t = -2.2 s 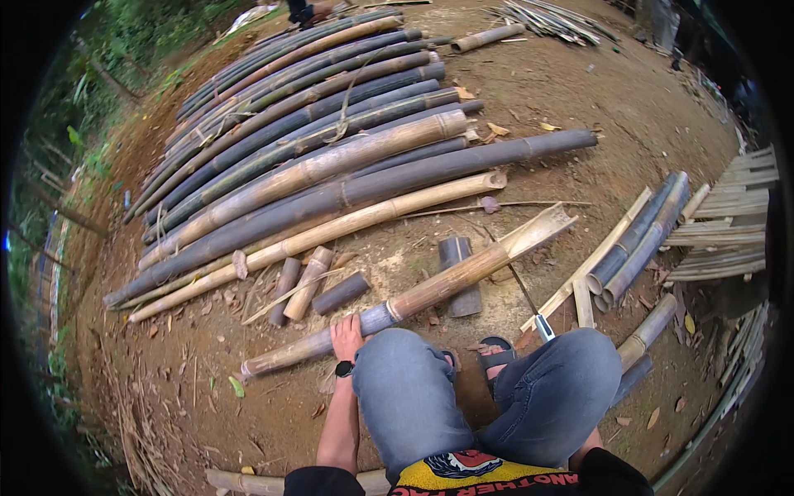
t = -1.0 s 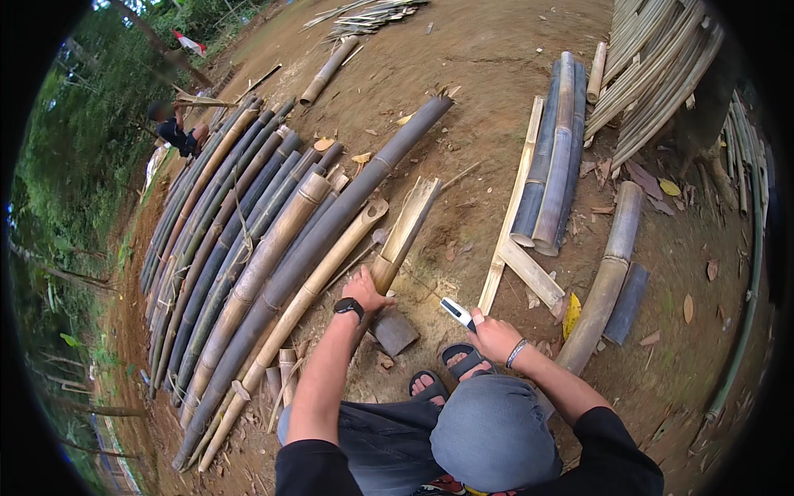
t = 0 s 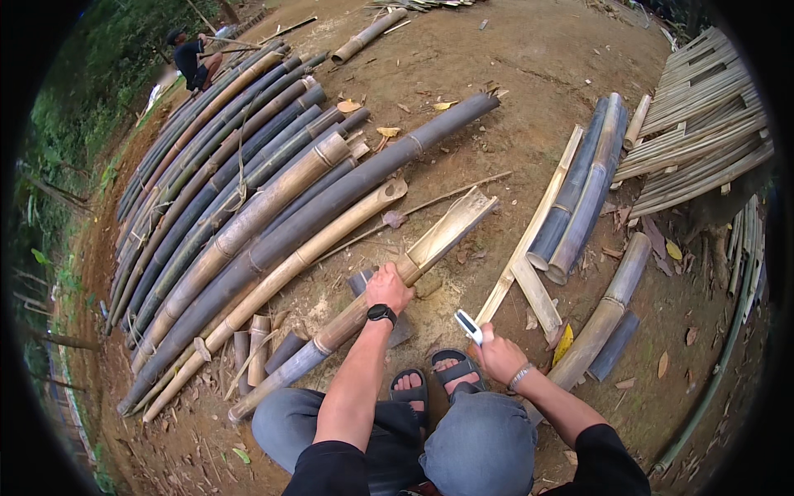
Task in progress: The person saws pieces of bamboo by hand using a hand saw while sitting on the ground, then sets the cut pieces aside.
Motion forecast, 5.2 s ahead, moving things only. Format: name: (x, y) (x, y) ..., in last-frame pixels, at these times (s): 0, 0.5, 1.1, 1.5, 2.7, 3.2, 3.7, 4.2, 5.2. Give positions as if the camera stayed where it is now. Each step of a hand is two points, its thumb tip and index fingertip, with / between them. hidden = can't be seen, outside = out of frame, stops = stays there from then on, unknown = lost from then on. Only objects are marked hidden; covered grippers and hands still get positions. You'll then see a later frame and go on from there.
hand saw with white and black handle: (457, 314) (453, 322) (453, 326) (448, 315) (455, 318) (439, 295) (447, 300) (446, 314) (436, 286)
short half-split bamboo piece: (452, 228) (440, 228) (443, 232) (446, 226) (450, 228) (455, 231) (455, 226) (441, 227) (462, 245)
right hand: (477, 350)/(487, 334) (472, 347)/(482, 335) (474, 352)/(480, 336) (467, 348)/(474, 330) (474, 353)/(478, 336) (465, 339)/(468, 324) (471, 338)/(475, 321) (472, 352)/(477, 337) (447, 331)/(458, 317)

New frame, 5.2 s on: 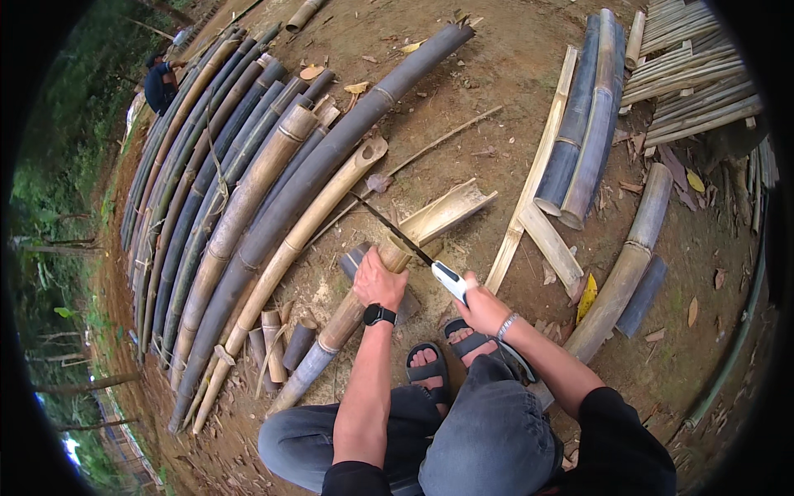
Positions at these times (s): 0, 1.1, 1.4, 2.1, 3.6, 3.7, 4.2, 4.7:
hand saw with white and black handle: (429, 262) (435, 267) (461, 255) (520, 243) (504, 243) stops
brown bamboo pole with grey-blue band: (330, 341) (323, 336) (319, 332) (320, 331) (328, 320) (321, 326) (329, 326) (324, 334)
short half-split bamboo piece: (447, 213) (444, 218) (444, 218) (444, 218) (359, 178) (362, 175) (215, 342) (88, 338)
left hand: (400, 269)/(371, 248) (392, 269)/(368, 246) (395, 272)/(366, 238) (385, 270)/(365, 237) (342, 322)/(315, 279) (337, 330)/(304, 292) (340, 337)/(306, 326) (345, 337)/(305, 326)
right hand: (456, 301)/(466, 283) (466, 307)/(475, 289) (476, 296)/(492, 279) (522, 278)/(537, 273) (345, 192)/(394, 154) (353, 179)/(405, 150) (260, 333)/(247, 265) (101, 245)/(120, 183)

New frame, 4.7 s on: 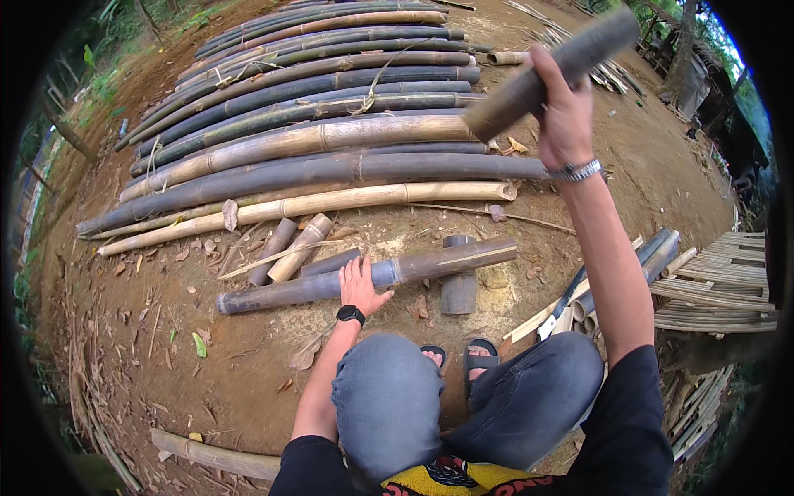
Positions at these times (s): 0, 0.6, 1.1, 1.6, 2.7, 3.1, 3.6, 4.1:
short half-split bamboo piece: (552, 74) (605, 286) (603, 281) (616, 268) (629, 326) (610, 351) stops
left hand: (390, 292)/(366, 256) (454, 300)/(457, 263) (451, 302)/(452, 264) (443, 294)/(445, 261) (447, 278)/(444, 243) (446, 278)/(441, 244) (434, 273)/(426, 239) (438, 273)/(426, 242)
right hand: (538, 61)/(548, 60) (600, 275)/(602, 280) (600, 270)/(596, 275) (617, 254)/(605, 254) (617, 315)/(631, 336) (535, 276)/(537, 265) (507, 257)/(516, 247) (499, 253)/(527, 236)

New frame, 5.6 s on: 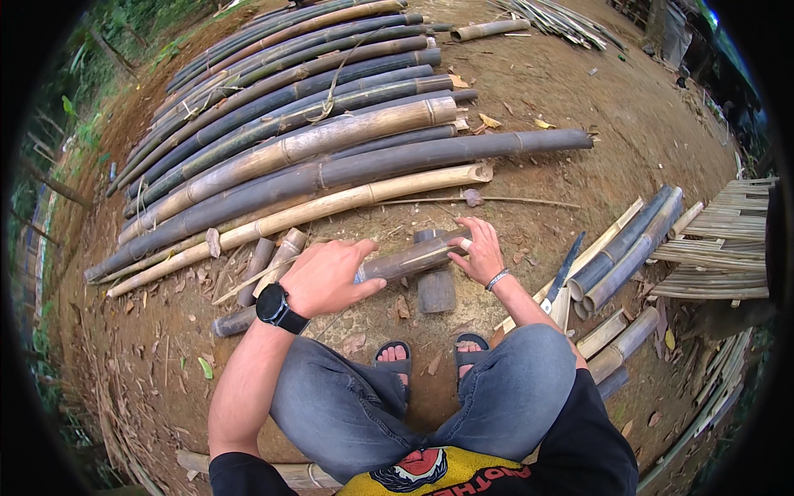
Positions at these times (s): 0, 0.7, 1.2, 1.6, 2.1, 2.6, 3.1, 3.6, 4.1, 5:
left hand: (377, 284)/(370, 248) (379, 283)/(368, 248) (386, 285)/(377, 251) (382, 284)/(372, 251) (380, 285)/(370, 251) (379, 287)/(369, 252) (375, 286)/(365, 254) (377, 287)/(367, 254) (372, 287)/(364, 252) (336, 302)/(328, 276)
right hand: (453, 255)/(454, 244) (453, 242)/(456, 235) (458, 253)/(457, 244) (453, 251)/(456, 246) (432, 269)/(434, 264) (470, 296)/(463, 267) (446, 287)/(441, 254) (449, 286)/(446, 255) (480, 252)/(488, 254) (514, 303)/(519, 292)

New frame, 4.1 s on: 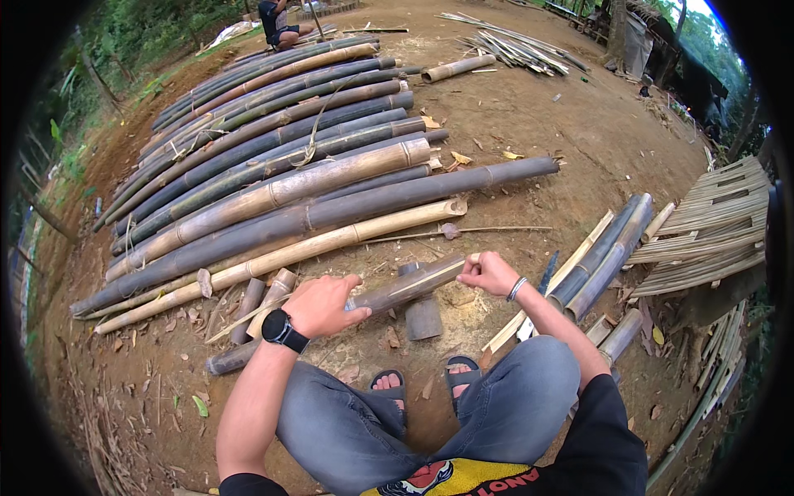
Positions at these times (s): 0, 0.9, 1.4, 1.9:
brown bamboo pole with grey-blue band: (347, 309) (332, 315) (291, 146) (396, 77)
left hand: (364, 313)/(355, 283) (326, 337)/(317, 313) (307, 185)/(287, 157) (446, 120)/(418, 104)
right hand: (459, 278)/(467, 278) (493, 312)/(496, 302) (418, 287)/(430, 219) (451, 261)/(463, 202)

